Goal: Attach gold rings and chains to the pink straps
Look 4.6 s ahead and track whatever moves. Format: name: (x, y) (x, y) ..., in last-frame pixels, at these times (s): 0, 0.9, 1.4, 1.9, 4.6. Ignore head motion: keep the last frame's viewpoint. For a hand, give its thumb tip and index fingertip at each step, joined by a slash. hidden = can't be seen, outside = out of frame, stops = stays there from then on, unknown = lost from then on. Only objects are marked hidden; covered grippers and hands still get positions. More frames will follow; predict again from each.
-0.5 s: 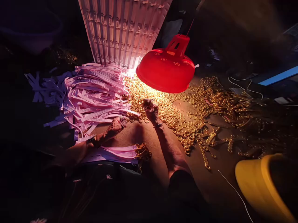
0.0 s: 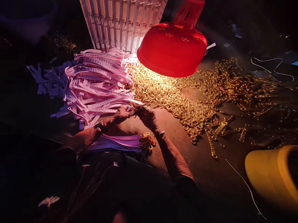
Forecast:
pink strap: (128, 111) (126, 114) (123, 116) (128, 114) (128, 122)
gold ring: (136, 110) (133, 114) (131, 113) (134, 110) (133, 120)
right hand: (135, 111)/(136, 110) (134, 113)/(134, 114) (154, 95)/(152, 94) (137, 108)/(134, 111) (134, 117)/(135, 120)

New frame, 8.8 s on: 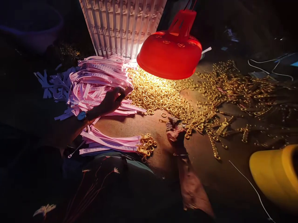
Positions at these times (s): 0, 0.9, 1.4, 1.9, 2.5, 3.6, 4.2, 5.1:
pink strap: (127, 91) (120, 129) (125, 120) (123, 116) (130, 114) (130, 117) (129, 120) (132, 121)
gold chain link: hidden (133, 120) (133, 122) (131, 116) (136, 113) (136, 116) (135, 119) (137, 120)
gold ring: hidden hidden hidden (149, 93) (139, 112) hidden (137, 118) (138, 119)
left hand: (125, 95)/(123, 96) (134, 123)/(134, 122) (134, 122)/(134, 124) (132, 113)/(132, 113) (138, 116)/(135, 115) (137, 119)/(134, 120) (135, 118)/(133, 120) (139, 121)/(135, 124)

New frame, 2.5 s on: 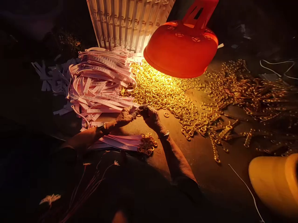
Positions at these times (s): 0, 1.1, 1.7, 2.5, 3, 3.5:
pink strap: (132, 113) (132, 116) (131, 118) (133, 120) (131, 135) (131, 143)
gold chain link: (139, 111) (138, 114) (137, 118) (139, 119) hidden hidden
gold ring: (142, 110) hidden (140, 117) (141, 118) hidden hidden
left hand: (141, 115)/(137, 114) (139, 118)/(136, 119) (137, 117)/(135, 118) (142, 121)/(137, 123) (138, 138)/(131, 139) (138, 146)/(131, 147)

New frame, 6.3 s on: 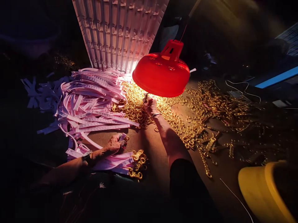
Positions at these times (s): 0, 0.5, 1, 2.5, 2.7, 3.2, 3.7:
pink strap: (121, 139) (121, 140) (121, 130) (119, 136) (118, 134) (120, 133) (121, 138)
gold chain link: (127, 138) (127, 138) (127, 128) (125, 134) (127, 131) (126, 132) (127, 136)
gold ring: hidden hidden (136, 119) (129, 133) (130, 128) (129, 131) (129, 134)
left hand: (129, 141)/(126, 139) (131, 140)/(128, 139) (128, 129)/(125, 130) unknown

